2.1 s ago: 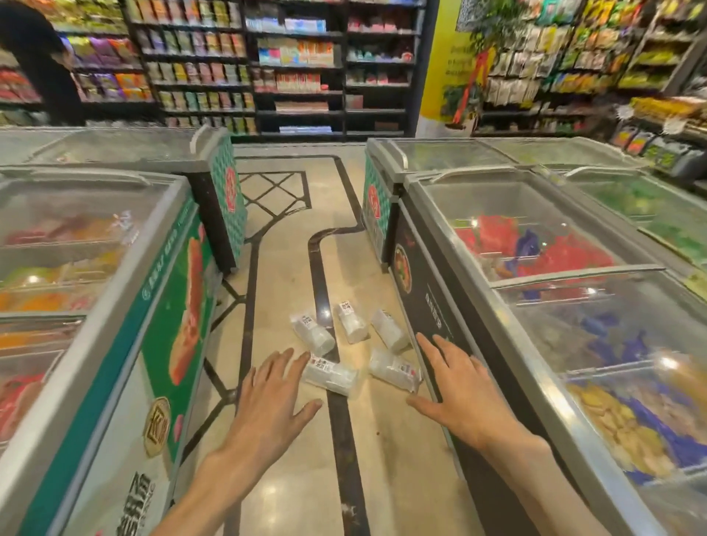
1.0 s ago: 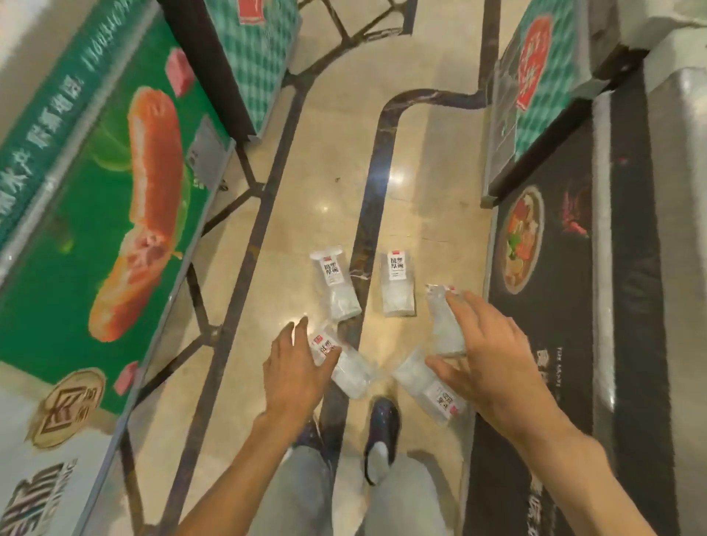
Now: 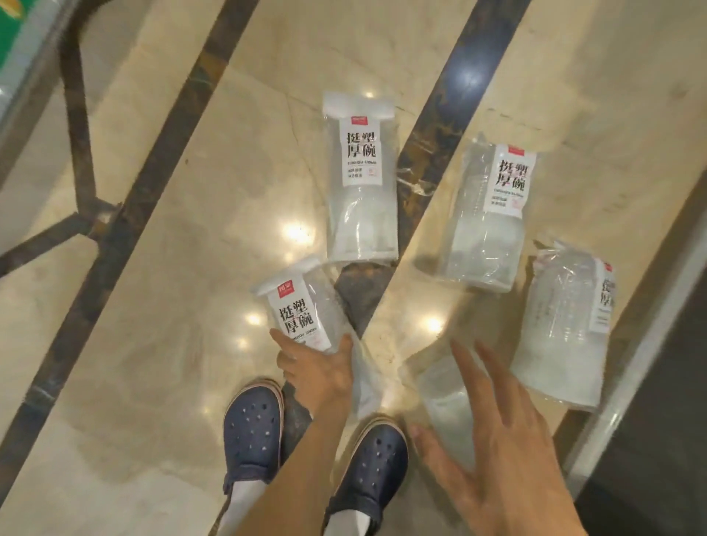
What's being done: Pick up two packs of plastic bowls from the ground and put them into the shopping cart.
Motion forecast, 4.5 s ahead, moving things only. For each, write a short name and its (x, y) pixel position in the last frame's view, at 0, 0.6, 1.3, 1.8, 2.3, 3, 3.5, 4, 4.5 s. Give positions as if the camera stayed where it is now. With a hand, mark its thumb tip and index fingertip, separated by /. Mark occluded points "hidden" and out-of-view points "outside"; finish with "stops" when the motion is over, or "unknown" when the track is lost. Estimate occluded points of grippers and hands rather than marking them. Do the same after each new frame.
clear pack of plastic bowls: (320, 337) (193, 311) (195, 299) hidden hidden hidden hidden hidden hidden
left hand: (351, 334)/(277, 329) (220, 307)/(107, 257) (223, 300)/(125, 256) unknown
right hand: (415, 424)/(456, 340) (313, 173)/(408, 120) (321, 183)/(393, 134) unknown

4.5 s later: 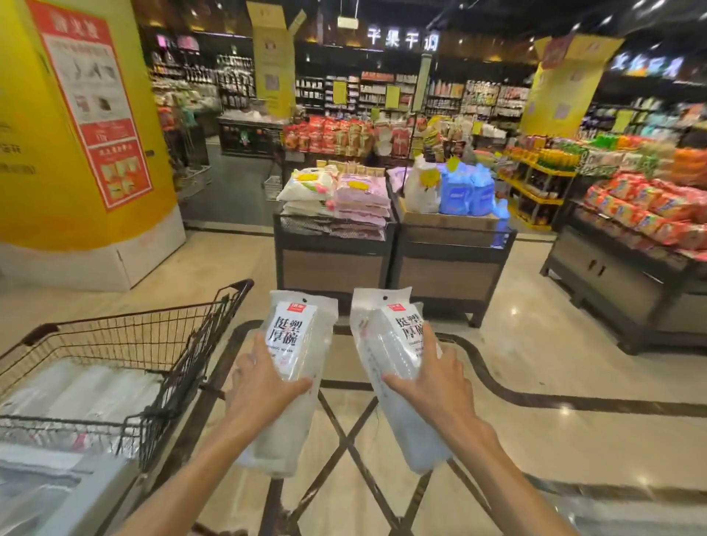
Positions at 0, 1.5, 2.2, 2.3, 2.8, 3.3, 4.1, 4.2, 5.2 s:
clear pack of plastic bowls: (287, 381) (158, 208) (96, 280) (99, 289) (119, 358) (126, 391) (126, 375) (123, 366) hidden
clear pack of plastic bowls: (400, 378) (191, 187) (62, 237) (51, 250) (43, 320) (69, 360) (93, 375) (94, 365) hidden
left hand: (318, 381)/(261, 325) (167, 197)/(120, 203) (87, 277)/(67, 301) (86, 287)/(74, 313) (103, 357)/(119, 384) (108, 393)/(130, 413) (121, 374)/(126, 395) (116, 367)/(116, 386) (265, 274)/(281, 278)
right hand: (378, 373)/(429, 319) (186, 188)/(179, 167) (64, 245)/(10, 227) (53, 258)/outside (55, 324)/outside (90, 357)/(31, 365) (102, 383)/(49, 395) (98, 371)/(49, 390) (236, 274)/(218, 290)

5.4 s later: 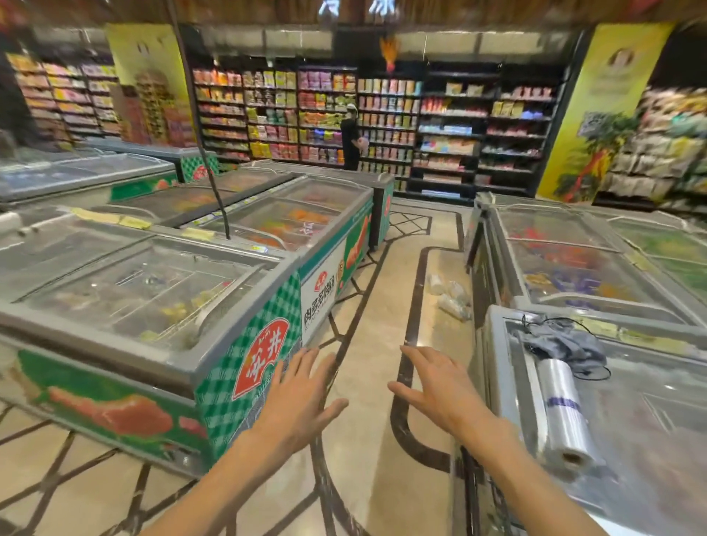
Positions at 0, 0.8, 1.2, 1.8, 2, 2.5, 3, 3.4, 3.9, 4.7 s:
left hand: (349, 395)/(334, 347) (361, 250)/(357, 236) (378, 221)/(376, 213) (402, 197)/(401, 194) (407, 193)/(406, 189) (425, 191)/(425, 189) (443, 205)/(441, 204) (442, 237)/(439, 235) (441, 276)/(429, 272) (435, 276)/(428, 269)
right hand: (389, 379)/(402, 341) (391, 253)/(401, 241) (399, 222)/(408, 215) (419, 199)/(426, 194) (425, 193)/(432, 190) (437, 191)/(443, 189) (456, 203)/(461, 203) (454, 228)/(459, 228) (448, 261)/(452, 261) (450, 277)/(461, 276)

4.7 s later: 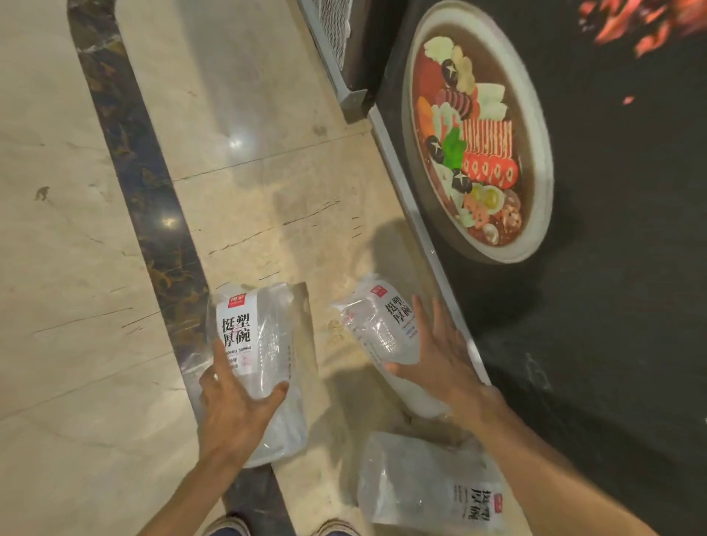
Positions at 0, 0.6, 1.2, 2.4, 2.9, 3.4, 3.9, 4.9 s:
right hand: (383, 363)/(424, 291) (371, 362)/(404, 300) unknown

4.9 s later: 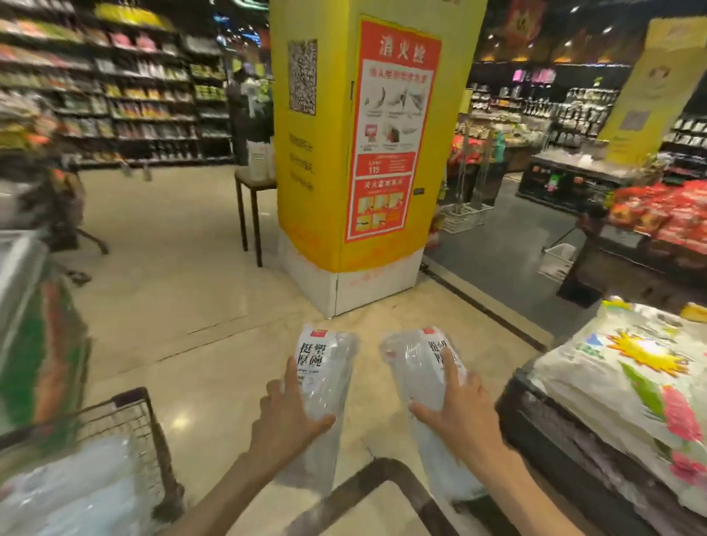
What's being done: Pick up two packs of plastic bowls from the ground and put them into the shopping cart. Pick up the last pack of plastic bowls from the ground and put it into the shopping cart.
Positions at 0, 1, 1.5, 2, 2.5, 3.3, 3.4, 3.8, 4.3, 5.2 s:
clear pack of plastic bowls: (318, 407) outside outside (35, 493) (24, 493) outside outside hidden hidden hidden
clear pack of plastic bowls: (434, 411) (44, 360) (11, 372) (28, 418) (26, 438) (1, 377) (1, 377) hidden hidden hidden
left hand: (333, 413)/(284, 353) outside (20, 449)/outside (53, 473)/outside (30, 483)/outside outside outside outside unknown
right hand: (404, 400)/(447, 346) (28, 397)/(3, 340) (14, 407)/outside (45, 438)/(12, 413) (30, 481)/(4, 440) outside outside outside unknown

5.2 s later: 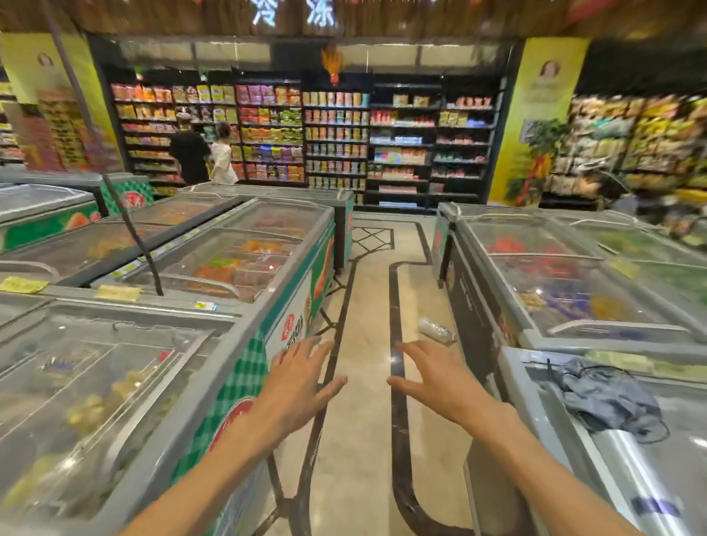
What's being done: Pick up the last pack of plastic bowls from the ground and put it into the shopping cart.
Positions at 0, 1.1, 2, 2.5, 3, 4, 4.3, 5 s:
clear pack of plastic bowls: (436, 330) (436, 330) (436, 330) (436, 330) (436, 330) (436, 330) (432, 327) (439, 270)
left hand: (347, 374)/(333, 338) (386, 215)/(384, 206) (432, 204)/(439, 200) (455, 220)/(467, 219) (443, 246)/(453, 250) (427, 327)/(444, 322) (428, 326)/(444, 321) (432, 263)/(452, 261)
right hand: (386, 377)/(396, 341) (406, 221)/(414, 212) (446, 204)/(456, 202) (471, 213)/(487, 211) (455, 234)/(466, 236) (431, 309)/(440, 316) (432, 311)/(441, 316) (430, 248)/(438, 250)

